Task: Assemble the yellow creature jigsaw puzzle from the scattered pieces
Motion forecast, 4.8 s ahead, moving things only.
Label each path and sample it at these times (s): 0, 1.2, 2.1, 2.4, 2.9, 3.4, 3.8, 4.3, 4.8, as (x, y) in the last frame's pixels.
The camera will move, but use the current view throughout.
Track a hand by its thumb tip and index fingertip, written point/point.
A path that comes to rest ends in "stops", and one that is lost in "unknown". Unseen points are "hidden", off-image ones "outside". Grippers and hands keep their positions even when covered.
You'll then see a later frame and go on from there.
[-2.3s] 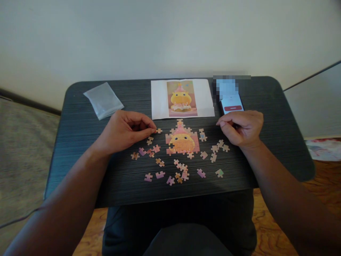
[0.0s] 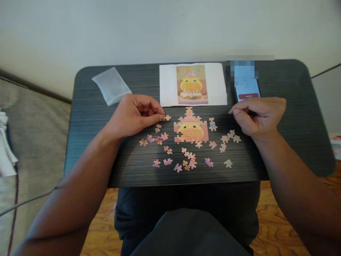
peach jigsaw piece: (167, 117) (166, 122) (173, 127) (173, 126) (173, 128) (173, 128) (173, 129) (172, 132) (171, 142)
left hand: (166, 118)/(163, 117) (164, 123)/(164, 120) (169, 128)/(169, 128) (169, 128)/(169, 128) (169, 129)/(169, 127) (171, 130)/(169, 127) (171, 131)/(170, 127) (170, 133)/(169, 129) (169, 142)/(168, 138)

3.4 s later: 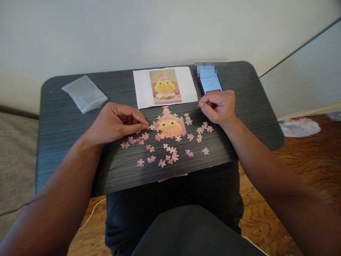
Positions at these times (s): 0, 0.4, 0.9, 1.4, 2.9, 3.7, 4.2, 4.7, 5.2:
peach jigsaw piece: (152, 127) (152, 128) (152, 131) (152, 140) (152, 143) stops
left hand: (149, 128)/(148, 127) (150, 130)/(149, 127) (149, 132)/(149, 128) (149, 140)/(148, 137) (148, 142)/(150, 142) (148, 141)/(148, 141) (148, 141)/(148, 141) (149, 140)/(148, 140) (149, 145)/(149, 144)
right hand: (201, 105)/(202, 111) (200, 106)/(201, 110) (201, 106)/(201, 110) (201, 106)/(201, 110) (201, 105)/(203, 110) (197, 130)/(198, 134) (184, 163)/(183, 163) (185, 162)/(182, 159) (189, 163)/(185, 160)

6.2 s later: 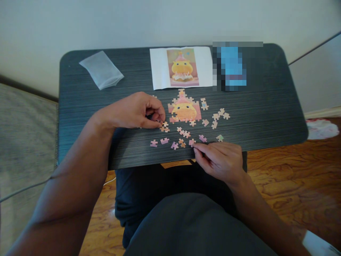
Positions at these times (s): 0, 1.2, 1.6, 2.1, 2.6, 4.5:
peach jigsaw piece: (165, 124) (166, 122) (170, 117) (175, 116) stops
left hand: (163, 125)/(161, 124) (163, 125)/(161, 124) (167, 119)/(167, 117) (173, 117)/(173, 116) (171, 117)/(173, 117) (166, 118)/(164, 125)
right hand: (199, 149)/(193, 146) (191, 152)/(189, 149) (190, 152)/(186, 148) (197, 141)/(192, 138) (188, 122)/(182, 122) (184, 121)/(179, 118)

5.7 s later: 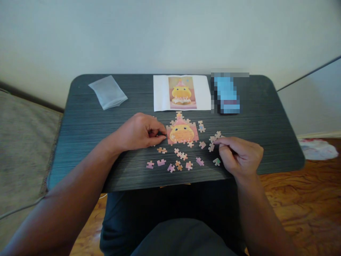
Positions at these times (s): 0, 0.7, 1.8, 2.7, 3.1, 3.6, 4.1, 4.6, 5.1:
left hand: (165, 138)/(168, 138) (165, 139)/(172, 140) (166, 139)/(169, 141) (163, 138)/(163, 140) (162, 139)/(162, 142) (160, 138)/(162, 138) (159, 140)/(167, 141) (159, 143)/(168, 143) (156, 142)/(168, 144)
right hand: (222, 145)/(214, 145) (219, 146)/(212, 146) (187, 142)/(180, 142) stops

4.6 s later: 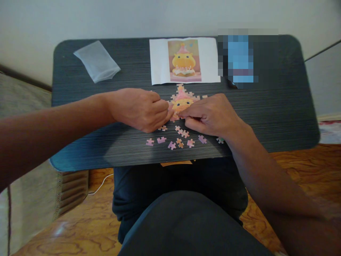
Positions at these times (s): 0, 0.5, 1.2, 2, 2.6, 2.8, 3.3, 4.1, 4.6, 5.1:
left hand: (158, 119)/(168, 121) (155, 119)/(168, 122) (154, 117)/(170, 123) (158, 113)/(170, 114) (161, 115)/(170, 118) (162, 115)/(170, 116) (159, 116)/(170, 118) (159, 112)/(172, 116) (165, 114)/(168, 117) (169, 115)/(169, 118)
right hand: (188, 118)/(182, 119) (186, 117)/(181, 119) (187, 118)/(180, 118) (183, 121)/(176, 120) stops

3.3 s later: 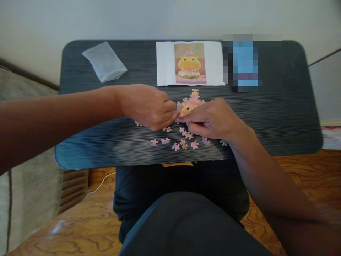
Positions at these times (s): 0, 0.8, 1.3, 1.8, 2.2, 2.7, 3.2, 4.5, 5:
peach jigsaw piece: (181, 114) (181, 114) (181, 114) (181, 114) (181, 115) (181, 113) (181, 112) (166, 99) (156, 83)
left hand: (164, 117)/(174, 119) (164, 113)/(176, 117) (169, 116)/(172, 118) (174, 116)/(174, 119) (174, 117)/(169, 120) (174, 117)/(177, 118) (173, 112)/(180, 114) (162, 104)/(161, 110) (149, 87)/(152, 92)
right hand: (188, 123)/(179, 121) (188, 123)/(178, 120) (188, 123)/(177, 121) (189, 121)/(179, 120) (190, 116)/(183, 115) (190, 114)/(184, 115) (191, 113)/(184, 114) (189, 114)/(180, 111) (207, 101)/(199, 102)

